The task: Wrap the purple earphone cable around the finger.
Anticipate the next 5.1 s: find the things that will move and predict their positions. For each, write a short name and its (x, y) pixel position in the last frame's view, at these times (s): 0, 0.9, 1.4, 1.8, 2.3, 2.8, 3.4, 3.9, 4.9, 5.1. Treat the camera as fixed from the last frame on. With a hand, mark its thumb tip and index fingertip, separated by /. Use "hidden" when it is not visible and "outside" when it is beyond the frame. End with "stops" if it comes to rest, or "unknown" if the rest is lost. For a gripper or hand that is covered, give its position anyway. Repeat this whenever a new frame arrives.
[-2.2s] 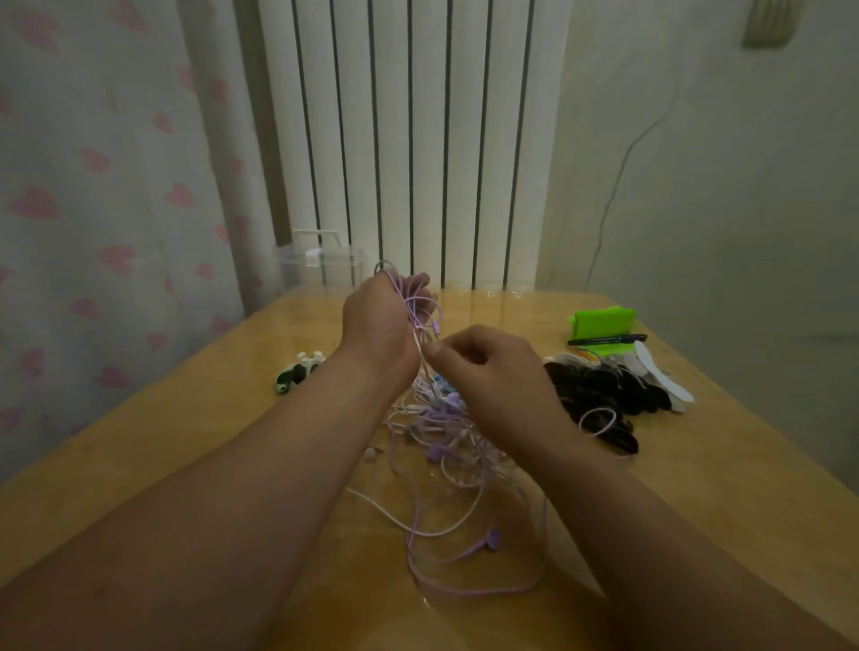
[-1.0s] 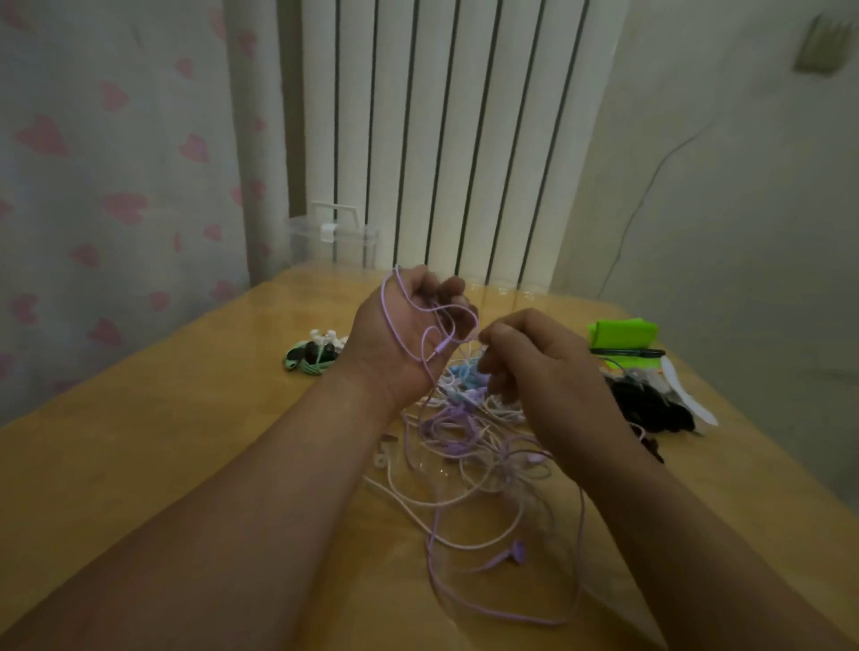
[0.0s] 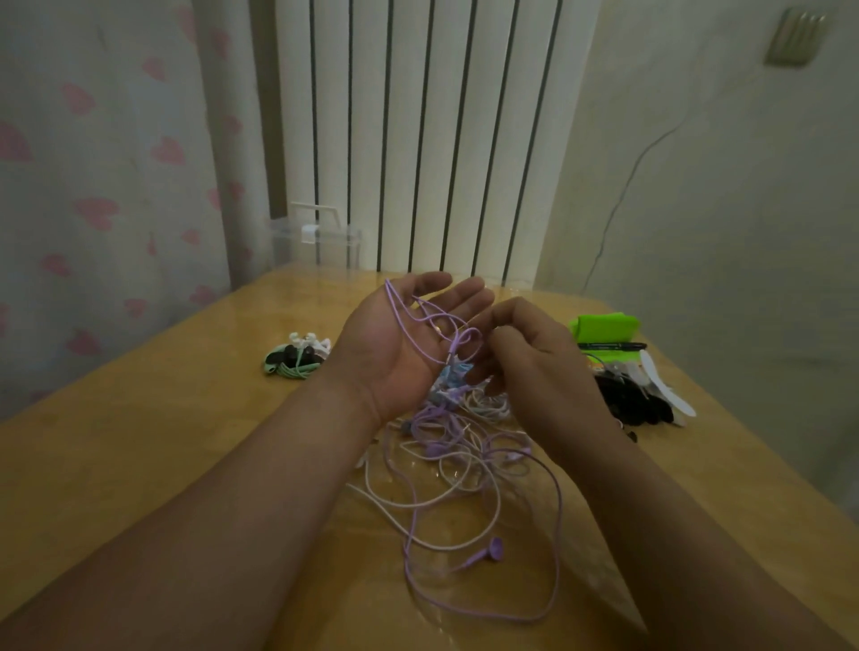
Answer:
purple earphone cable: (438, 329) (471, 332) (483, 331) (494, 317) (499, 325) (487, 332) (519, 368) (569, 300) (533, 336) (538, 339)
left hand: (439, 281)/(459, 283) (463, 293)/(499, 337) (405, 259)/(386, 287) (427, 240)/(413, 264) (483, 300)/(470, 337) (439, 284)/(441, 309) (490, 329)/(487, 347) (487, 316)/(469, 346) (472, 331)/(466, 364) (462, 336)/(465, 362)
right hand: (499, 333)/(477, 340) (588, 298)/(569, 303) (658, 281)/(663, 287) (569, 278)/(557, 280) (558, 285)/(550, 303) (553, 313)/(562, 332) (618, 346)/(638, 378) (652, 262)/(663, 297) (599, 321)/(613, 354) (623, 324)/(629, 350)

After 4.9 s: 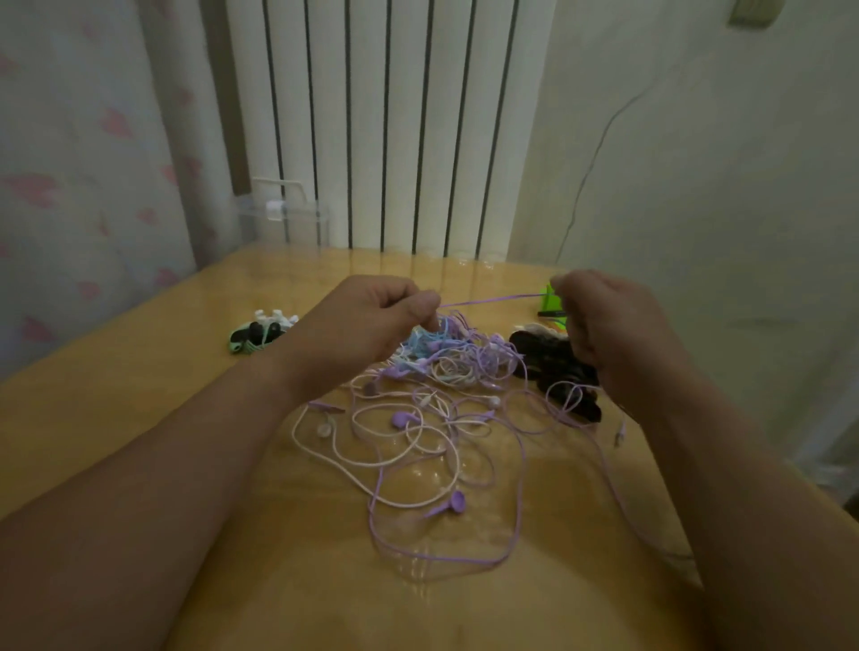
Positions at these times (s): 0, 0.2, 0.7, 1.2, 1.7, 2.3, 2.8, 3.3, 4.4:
purple earphone cable: (491, 299) (497, 303) (464, 286) (470, 322) (451, 338) (457, 354) (478, 347) (476, 328) (489, 346)
left hand: (430, 297)/(427, 330) (421, 302)/(425, 328) (445, 279)/(454, 302) (438, 319)/(442, 343) (448, 347)/(437, 359) (443, 364)/(449, 371) (456, 369)/(475, 373) (461, 344)/(457, 359) (476, 373)/(499, 374)
right hand: (556, 283)/(567, 313) (580, 285)/(586, 311) (488, 262)/(470, 308) (507, 290)/(496, 294) (453, 330)/(464, 352) (477, 307)/(485, 321) (484, 297)/(489, 313) (494, 293)/(498, 312) (497, 290)/(498, 312)

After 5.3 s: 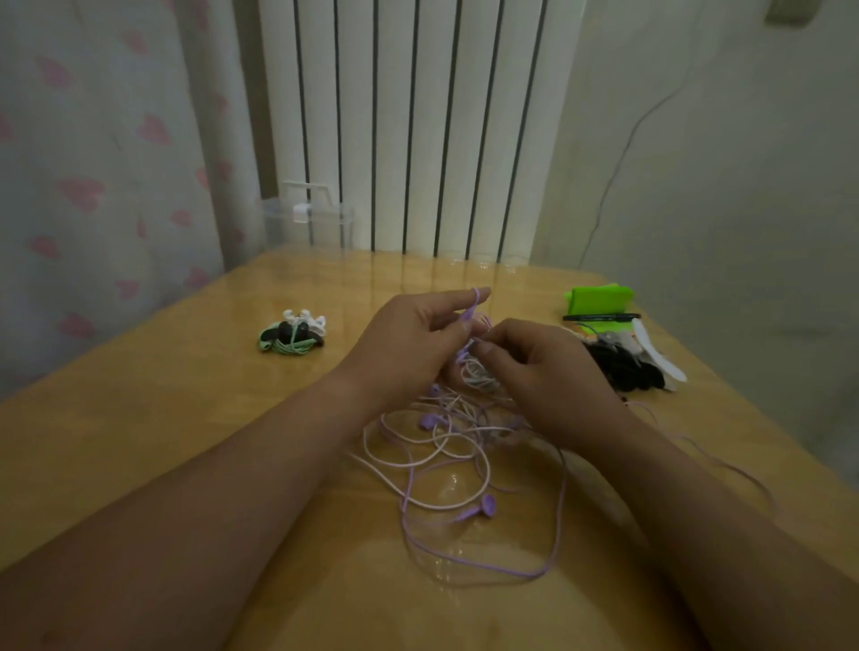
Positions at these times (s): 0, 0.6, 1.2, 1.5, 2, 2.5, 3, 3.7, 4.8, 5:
purple earphone cable: (471, 309) (505, 330) (467, 294) (484, 318) (494, 322) (465, 288) (504, 343) (474, 310) (474, 309) (492, 341)
left hand: (468, 323)/(482, 285) (492, 348)/(520, 333) (454, 304)/(467, 283) (474, 328)/(492, 304) (480, 334)/(511, 332) (459, 299)/(469, 272) (485, 355)/(501, 362) (467, 322)/(480, 296) (465, 317)/(478, 298) (481, 357)/(498, 359)
right hand: (479, 343)/(476, 358) (529, 307)/(515, 299) (473, 338)/(461, 354) (500, 325)/(496, 330) (510, 314)/(502, 312) (473, 333)/(456, 348) (535, 314)/(526, 300) (482, 329)/(486, 356) (477, 336)/(468, 357) (527, 322)/(515, 317)

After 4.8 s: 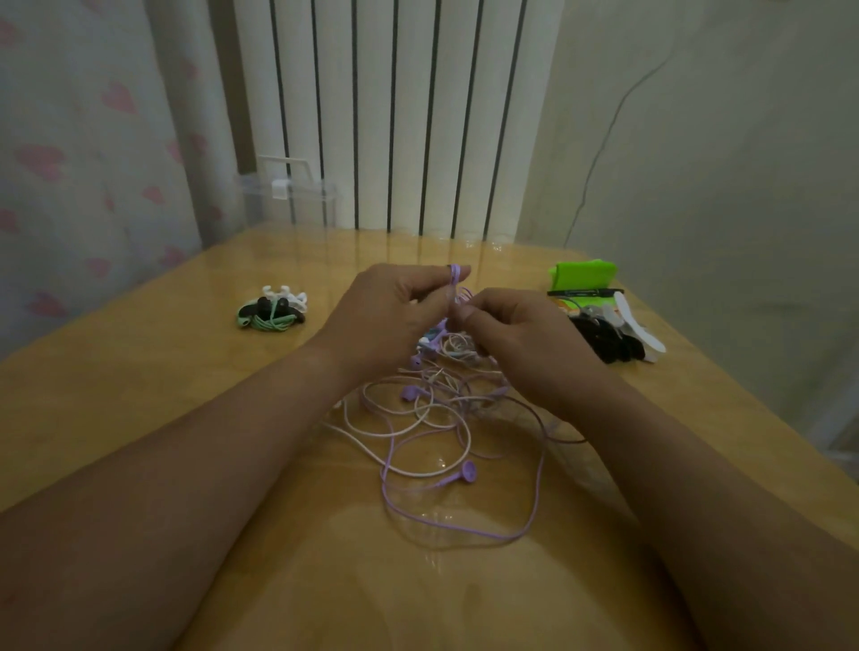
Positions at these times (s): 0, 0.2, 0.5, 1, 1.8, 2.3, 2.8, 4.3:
purple earphone cable: (455, 279) (473, 311) (484, 282) (447, 259) (454, 252) (462, 288) (484, 279) (464, 267)
left hand: (446, 287)/(460, 269) (463, 328)/(479, 330) (475, 295)/(501, 312) (440, 270)/(452, 252) (451, 256)/(481, 249) (461, 297)/(478, 291) (476, 290)/(505, 309) (458, 273)/(489, 273)
right hand: (458, 306)/(449, 328) (508, 292)/(496, 287) (509, 271)/(496, 273) (458, 314)/(453, 335) (471, 294)/(464, 316) (476, 301)/(475, 310) (509, 271)/(500, 273) (488, 290)/(469, 298)

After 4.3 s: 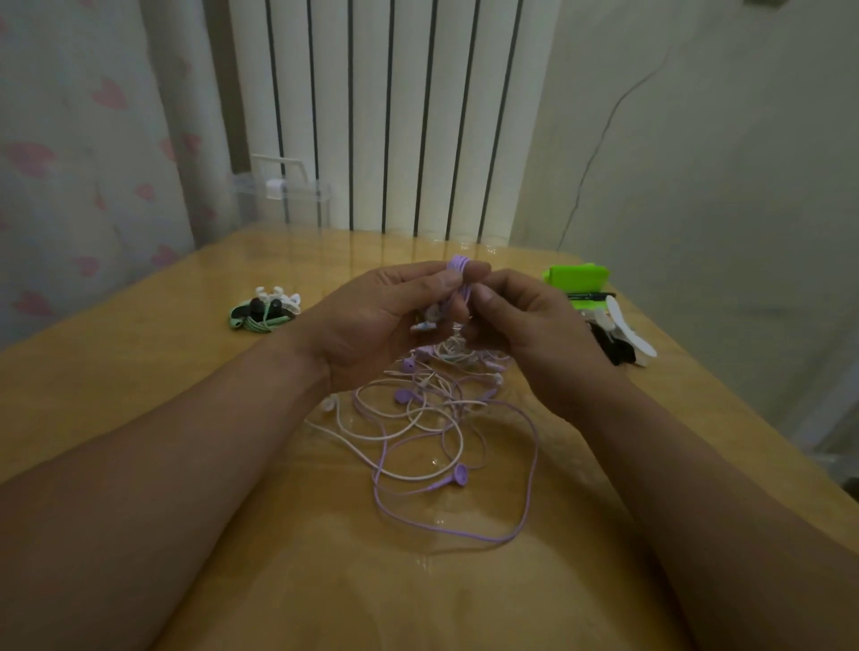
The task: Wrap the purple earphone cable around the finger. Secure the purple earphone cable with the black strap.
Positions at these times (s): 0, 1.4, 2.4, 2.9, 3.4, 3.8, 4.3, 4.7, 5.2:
purple earphone cable: (458, 271) (447, 294) (441, 293) (435, 291) (440, 295) (437, 293) (438, 289) (454, 290) (450, 279)
black strap: hidden hidden (565, 387) (548, 341) (552, 339) (541, 276) (470, 322) (476, 319) (485, 292)
left hand: (451, 277)/(482, 277) (450, 292)/(471, 297) (434, 283)/(456, 293) (428, 281)/(437, 295) (433, 285)/(439, 300) (429, 284)/(436, 300) (428, 277)/(433, 302) (448, 286)/(444, 314) (471, 273)/(468, 307)
right hand: (481, 294)/(462, 302) (567, 282)/(549, 278) (551, 377)/(562, 369) (555, 358)/(563, 348) (563, 351)/(561, 339) (526, 281)/(530, 282) (464, 312)/(462, 333) (478, 288)/(457, 320) (497, 301)/(480, 301)

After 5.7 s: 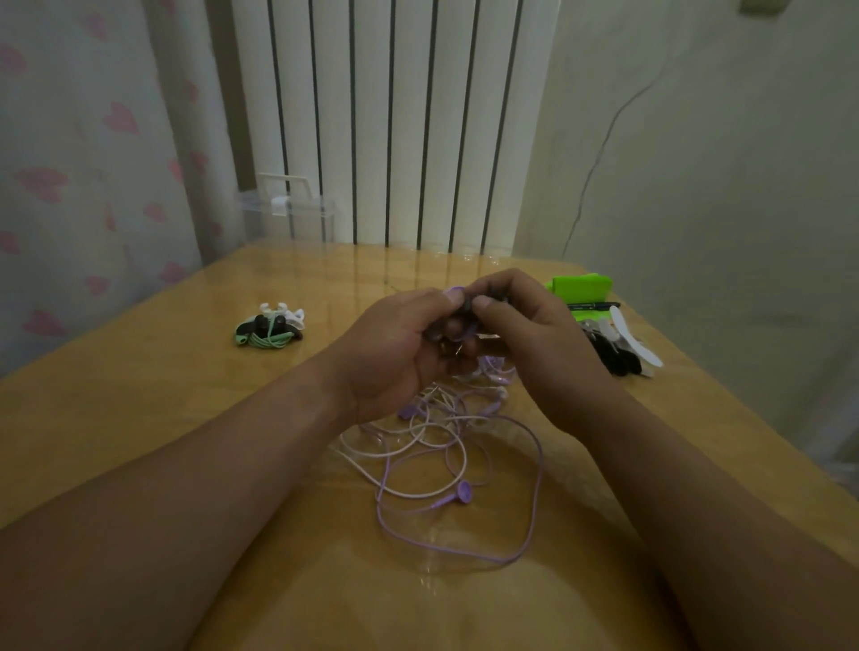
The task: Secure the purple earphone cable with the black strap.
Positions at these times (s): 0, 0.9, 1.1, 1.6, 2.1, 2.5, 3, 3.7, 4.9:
purple earphone cable: (454, 301) (447, 308) (433, 312) (451, 319) (452, 325) (449, 332) (456, 341) (462, 331) (461, 324)
black strap: (472, 303) (474, 311) (442, 288) (468, 308) (470, 310) (459, 307) (460, 320) (472, 320) (471, 316)
left hand: (459, 295)/(473, 317) (470, 297)/(486, 308) (425, 273)/(452, 287) (447, 296)/(473, 305) (447, 295)/(469, 311) (436, 295)/(476, 312) (446, 306)/(478, 329) (455, 313)/(470, 323) (448, 319)/(460, 322)
right hand: (481, 305)/(467, 306) (461, 321)/(460, 303) (497, 297)/(493, 293) (460, 327)/(474, 337) (466, 327)/(484, 340) (473, 320)/(482, 329) (481, 325)/(485, 331) (488, 320)/(489, 324) (484, 315)/(483, 317)

